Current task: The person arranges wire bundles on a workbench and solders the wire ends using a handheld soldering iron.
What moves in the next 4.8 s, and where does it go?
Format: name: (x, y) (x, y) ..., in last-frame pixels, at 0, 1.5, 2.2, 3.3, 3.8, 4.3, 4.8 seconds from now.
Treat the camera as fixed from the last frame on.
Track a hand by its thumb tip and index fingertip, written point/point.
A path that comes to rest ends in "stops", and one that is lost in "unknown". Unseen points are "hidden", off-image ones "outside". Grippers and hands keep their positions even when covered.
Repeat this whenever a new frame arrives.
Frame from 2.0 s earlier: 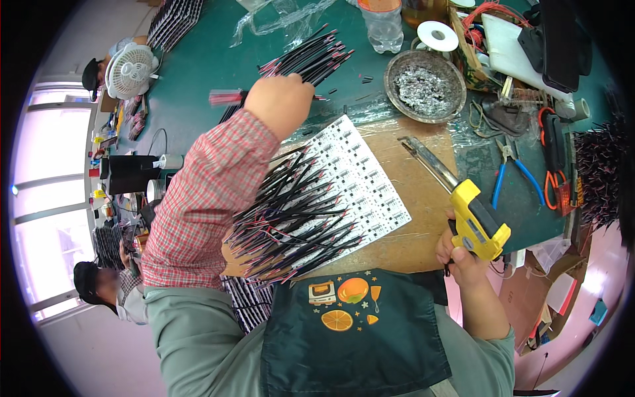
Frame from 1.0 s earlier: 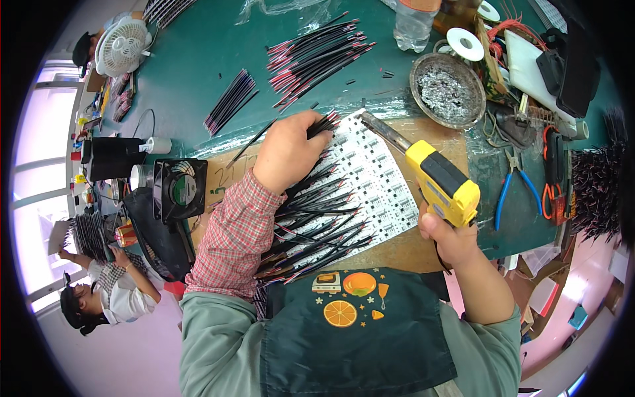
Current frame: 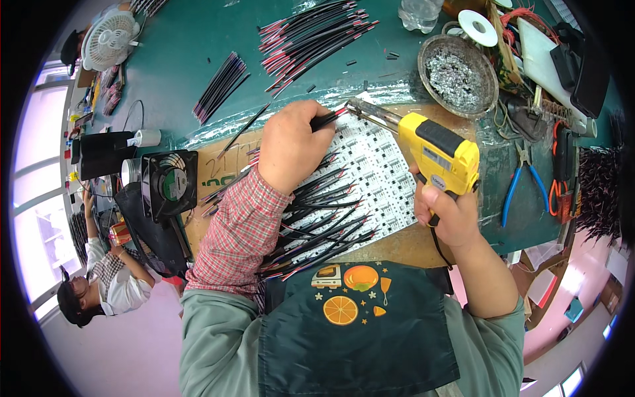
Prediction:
yellow soldering gun: (435, 151) (437, 160) (437, 168) (465, 191) (477, 194) (460, 193) (449, 191)
small bundle of black and red wires: (303, 130) (303, 130) (299, 131) (302, 140) (302, 126) (333, 143) (327, 145)
left hand: (332, 124)/(321, 116) (332, 128)/(321, 120) (330, 130)/(321, 123) (339, 135)/(328, 127) (334, 120)/(324, 99) (360, 149)/(349, 139) (352, 148)/(343, 141)
right hand: (424, 190)/(413, 169) (426, 199)/(414, 182) (425, 206)/(415, 181) (447, 230)/(437, 190) (459, 233)/(448, 193) (446, 232)/(440, 198) (437, 228)/(433, 210)

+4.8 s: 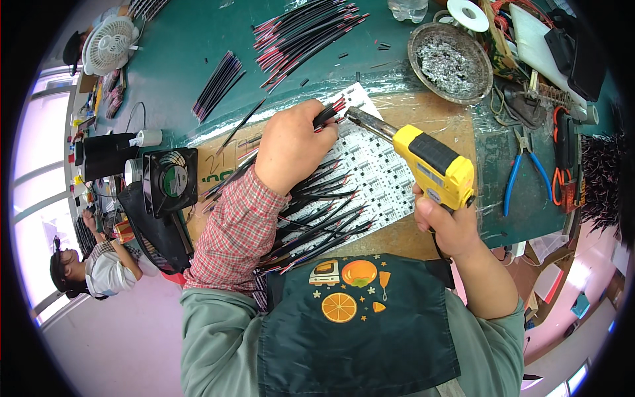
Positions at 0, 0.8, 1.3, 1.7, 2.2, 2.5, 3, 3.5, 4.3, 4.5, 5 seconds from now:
yellow soldering gun: (432, 165) (435, 170) (437, 171) (439, 175) (436, 178) (438, 181) (446, 180) (453, 180) (470, 179) (475, 175) (471, 184)
small bundle of black and red wires: (306, 126) (301, 126) (301, 127) (301, 128) (302, 130) (302, 132) (304, 132) (194, 102) (322, 152) (275, 126) (225, 99)
left hand: (330, 127)/(322, 121) (330, 131)/(321, 123) (330, 131)/(322, 125) (332, 134)/(322, 126) (333, 135)/(323, 129) (332, 137)/(324, 129) (340, 131)/(326, 128) (197, 66)/(228, 69) (346, 159)/(352, 139) (313, 102)/(308, 85) (217, 69)/(219, 62)
right hand: (420, 203)/(416, 187) (422, 210)/(417, 179) (421, 211)/(415, 183) (424, 215)/(417, 185) (420, 218)/(417, 199) (422, 221)/(417, 198) (430, 220)/(423, 187) (436, 221)/(427, 188) (454, 218)/(440, 184) (456, 214)/(443, 182) (455, 222)/(442, 187)

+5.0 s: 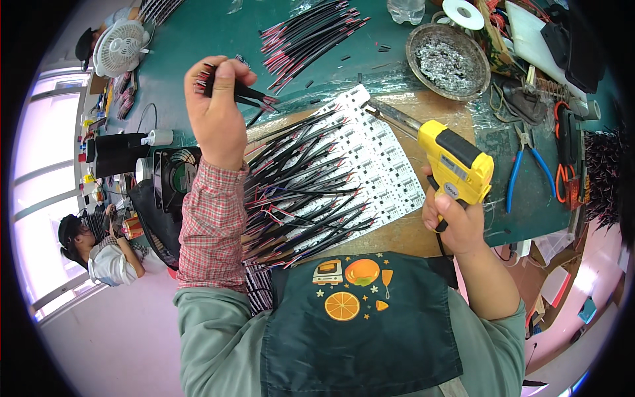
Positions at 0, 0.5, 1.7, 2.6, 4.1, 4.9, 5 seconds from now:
yellow soldering gun: (453, 161) (456, 160) (432, 168) (421, 166) (432, 171) (447, 174) (450, 175)
small bundle of black and red wires: (230, 90) (225, 78) (305, 146) (295, 148) (301, 140) (306, 141) (307, 139)
left hand: (223, 66)/(225, 60) (245, 61)/(249, 51) (325, 147)/(341, 128) (311, 149)/(324, 132) (317, 141)/(334, 127) (325, 144)/(343, 129) (325, 144)/(345, 127)
right hand: (437, 196)/(427, 168) (440, 197)/(430, 168) (415, 207)/(419, 191) (402, 202)/(404, 173) (417, 208)/(415, 186) (430, 210)/(427, 178) (434, 212)/(430, 179)

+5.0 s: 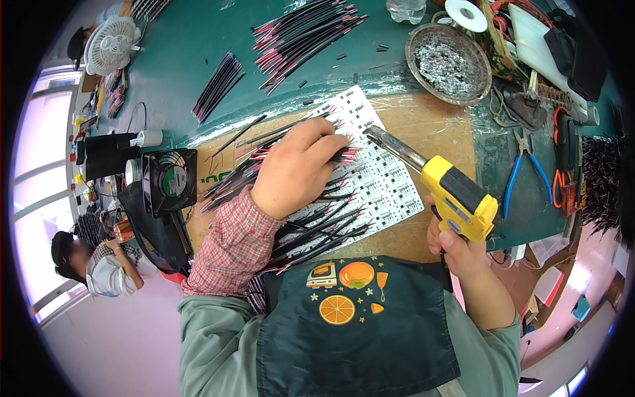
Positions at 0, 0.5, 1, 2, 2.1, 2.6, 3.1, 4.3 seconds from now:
yellow soldering gun: (456, 196) (460, 206) (443, 203) (439, 208) (441, 207) (448, 209) (453, 216) (478, 229)
small bundle of black and red wires: (303, 154) (318, 178) (307, 168) (302, 165) (305, 164) (317, 167) (326, 168) (326, 193)
left hand: (322, 160)/(345, 141) (341, 179)/(360, 160) (329, 169)/(345, 153) (319, 167)/(336, 154) (322, 166)/(340, 153) (333, 168)/(350, 158) (351, 168)/(356, 157) (359, 186)/(358, 167)
right hand: (438, 237)/(434, 198) (439, 244)/(440, 226) (423, 240)/(424, 207) (417, 245)/(419, 208) (420, 244)/(421, 207) (431, 244)/(430, 216) (437, 251)/(435, 217) (460, 268)/(456, 225)

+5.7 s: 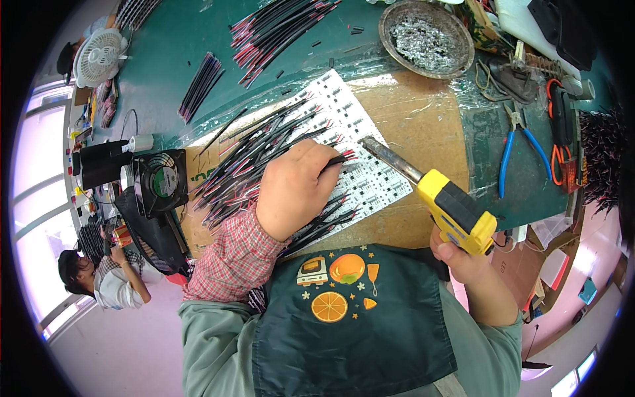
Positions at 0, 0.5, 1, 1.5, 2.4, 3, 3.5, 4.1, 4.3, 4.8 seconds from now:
yellow soldering gun: (454, 209) (440, 204) (440, 207) (439, 211) (436, 215) (437, 217) (431, 220) (428, 226) (435, 227) (448, 234)
small bundle of black and red wires: (306, 173) (304, 165) (299, 165) (301, 170) (299, 172) (294, 175) (291, 176) (289, 181) (291, 182) (292, 200)
left hand: (336, 167)/(332, 157) (333, 164)/(327, 154) (328, 165)/(322, 154) (331, 169)/(321, 157) (329, 176)/(319, 165) (324, 178)/(313, 169) (317, 182)/(313, 170) (315, 187)/(310, 176) (318, 186)/(311, 176) (316, 199)/(320, 187)
right hand: (433, 248)/(436, 231) (423, 244)/(426, 223) (420, 245)/(423, 225) (420, 250)/(423, 226) (419, 253)/(420, 226) (416, 256)/(414, 219) (409, 259)/(410, 224) (404, 262)/(407, 224) (413, 264)/(410, 221) (426, 272)/(423, 226)

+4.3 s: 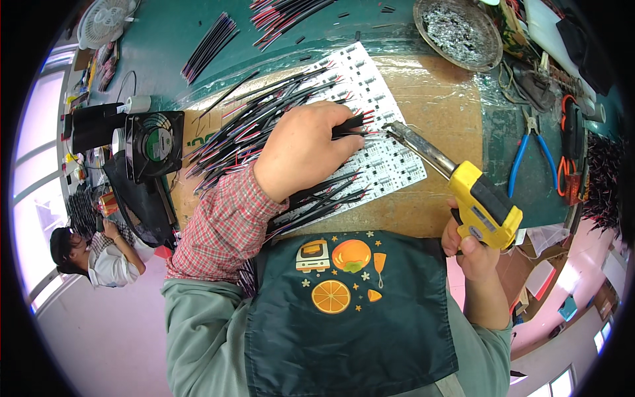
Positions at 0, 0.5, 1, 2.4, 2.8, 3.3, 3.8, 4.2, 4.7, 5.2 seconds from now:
yellow soldering gun: (483, 202) (493, 212) (488, 213) (485, 215) (481, 216) (486, 221) (481, 223) (495, 230) (509, 238) (502, 241)
small bundle of black and red wires: (321, 133) (334, 145) (355, 152) (351, 150) (349, 151) (349, 151) (349, 153) (352, 157) (360, 147) (383, 198)
left hand: (355, 141)/(347, 129) (366, 149)/(372, 133) (384, 154)/(377, 144) (382, 154)/(371, 146) (378, 155)/(370, 146) (378, 157)/(370, 147) (379, 159)/(371, 148) (389, 159)/(379, 147) (401, 156)/(392, 138) (406, 199)/(419, 185)
right hand: (463, 241)/(451, 196) (475, 252)/(462, 204) (468, 250)/(462, 207) (465, 251)/(459, 210) (463, 253)/(457, 221) (465, 257)/(460, 220) (463, 260)/(458, 223) (472, 264)/(470, 246) (488, 273)/(485, 251) (482, 272)/(480, 264)

